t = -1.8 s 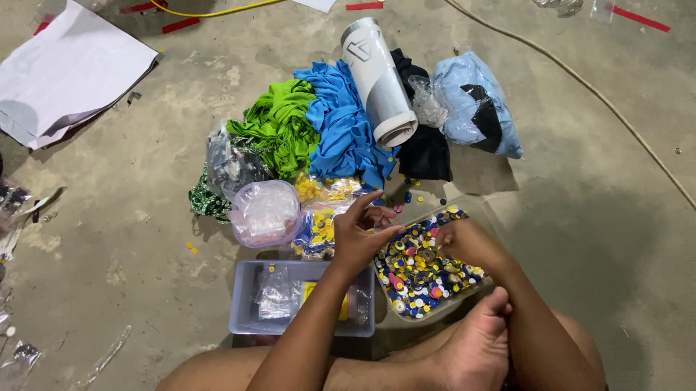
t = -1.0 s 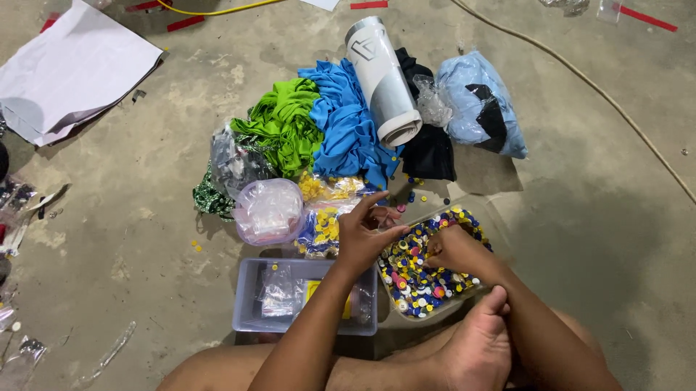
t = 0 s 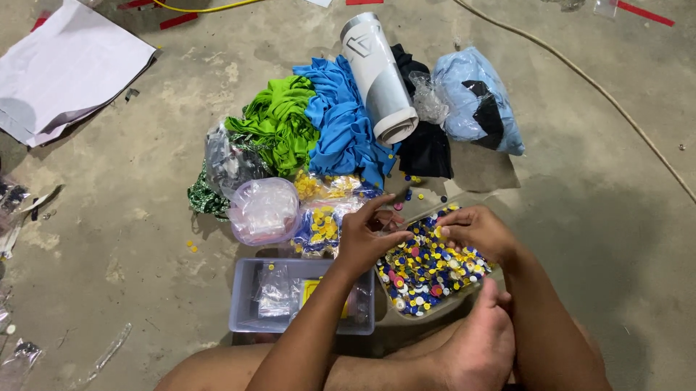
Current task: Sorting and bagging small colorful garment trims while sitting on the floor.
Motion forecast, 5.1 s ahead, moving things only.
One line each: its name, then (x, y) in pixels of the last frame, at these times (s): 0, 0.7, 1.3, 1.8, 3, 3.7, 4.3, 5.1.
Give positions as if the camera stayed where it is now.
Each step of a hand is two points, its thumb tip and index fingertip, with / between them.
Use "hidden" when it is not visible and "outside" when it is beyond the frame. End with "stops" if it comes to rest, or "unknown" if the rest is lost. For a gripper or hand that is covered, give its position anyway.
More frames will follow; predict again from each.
small clear zip bag of yellow buttons: (387, 224) (401, 232) (413, 233) (402, 235) (395, 240) (328, 226) stops
left hand: (410, 234)/(396, 197) (418, 240)/(402, 198) (422, 241)/(413, 220) (405, 220)/(409, 214) (385, 221)/(388, 228) (280, 191)/(285, 189) (291, 188)/(299, 192) (399, 225)/(408, 215)
right hand: (444, 234)/(439, 225) (422, 224)/(410, 220) (443, 209)/(431, 198) (412, 216)/(409, 215) (403, 217)/(400, 218) (348, 235)/(342, 235) (292, 284)/(298, 292) (404, 258)/(408, 276)

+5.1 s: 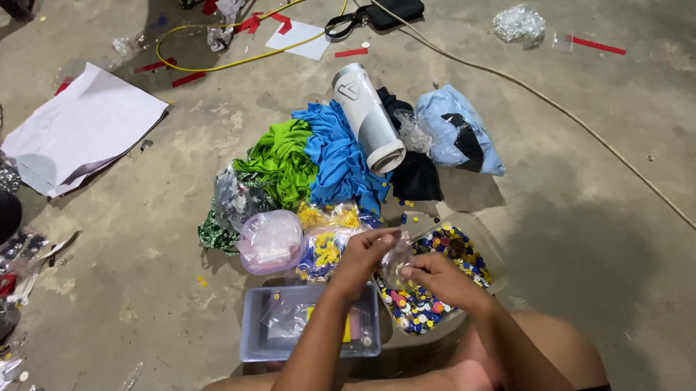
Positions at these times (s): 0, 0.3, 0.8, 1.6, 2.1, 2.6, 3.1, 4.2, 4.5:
small clear zip bag: (397, 256) (402, 260) (385, 250) (399, 256) (407, 260) (406, 260) (378, 233) stops
left hand: (393, 237)/(401, 229) (404, 244)/(404, 241) (393, 237)/(385, 231) (419, 263)/(395, 260) (420, 269)/(401, 261) (426, 279)/(421, 256) (393, 237)/(383, 223) stops
right hand: (401, 269)/(406, 286) (408, 261)/(403, 274) (440, 259)/(441, 236) (428, 256)/(424, 246) (418, 270)/(409, 265) (422, 261)/(414, 267) (437, 257)/(439, 240) (437, 253)/(426, 247) (420, 268)/(416, 261)

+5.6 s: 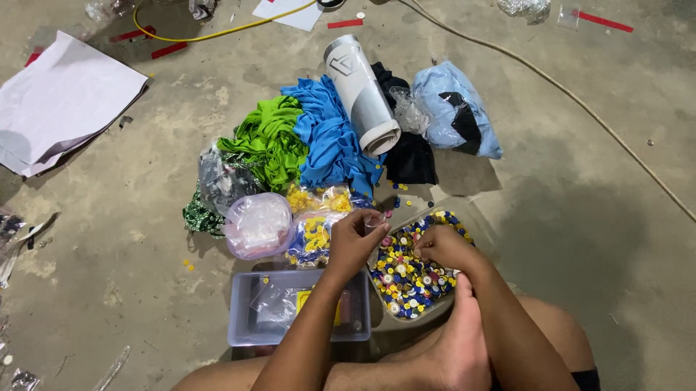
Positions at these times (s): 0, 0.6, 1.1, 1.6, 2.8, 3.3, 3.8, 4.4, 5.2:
small clear zip bag: (375, 224) (378, 228) (378, 227) (379, 226) (377, 228) (394, 243) (366, 224) (365, 221) (387, 234)
left hand: (386, 227)/(380, 216) (393, 237)/(386, 222) (393, 236)/(384, 220) (392, 235)/(385, 220) (392, 238)/(383, 221) (406, 259)/(400, 234) (381, 227)/(373, 210) (378, 221)/(370, 208) (396, 249)/(391, 221)
right hand: (418, 249)/(414, 250) (425, 234)/(422, 234) (426, 254)/(421, 252) (411, 272)/(412, 263) (417, 247)/(411, 240) (408, 244)/(396, 238) (408, 258)/(404, 252) (403, 257)/(399, 256) (409, 232)/(407, 221)

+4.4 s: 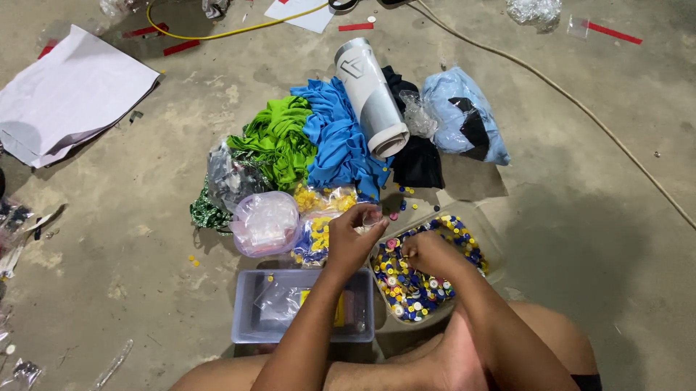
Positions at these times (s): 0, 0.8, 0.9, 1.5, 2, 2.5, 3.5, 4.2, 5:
small clear zip bag: (372, 222) (393, 236) (393, 236) (377, 223) stops
small yellow button: hidden (413, 230) (400, 237) hidden hidden hidden hidden hidden hidden
left hand: (385, 222)/(377, 209) (402, 250)/(398, 222) (404, 250)/(400, 225) (391, 229)/(382, 209) stops
right hand: (408, 260)/(403, 258) (415, 234)/(413, 223) (406, 239)/(404, 224) (398, 268)/(392, 261) (389, 277)/(380, 264) (397, 276)/(379, 261) (407, 293)/(402, 249) (420, 262)/(417, 253) (416, 270)/(414, 274)

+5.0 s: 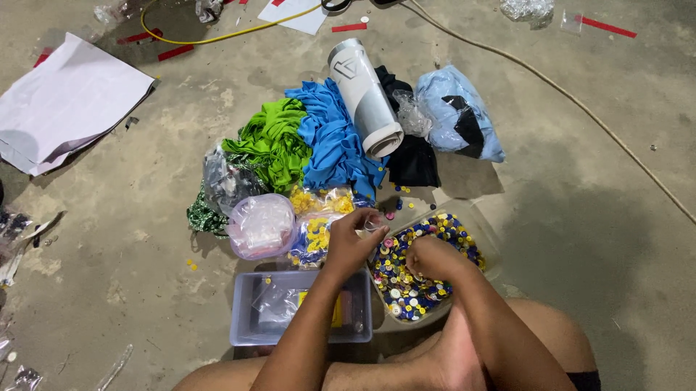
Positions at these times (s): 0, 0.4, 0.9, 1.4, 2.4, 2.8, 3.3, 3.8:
small clear zip bag: (373, 225) (387, 238) (372, 224) (371, 221) (372, 226) (375, 226) stops
small yellow button: hidden hidden hidden hidden (405, 254) (409, 249) (416, 252) (420, 249)
left hand: (385, 229)/(378, 214) (400, 254)/(394, 226) (385, 227)/(377, 209) (385, 226)/(376, 210) (386, 231)/(379, 213) (388, 234)/(381, 216) (389, 235)/(382, 217) (393, 238)/(386, 219)
right hand: (413, 269)/(411, 273) (407, 236)/(408, 228) (393, 278)/(376, 255) (417, 256)/(412, 252) (405, 255)/(401, 251) (414, 251)/(407, 245) (414, 253)/(412, 244) (415, 248)/(416, 250)

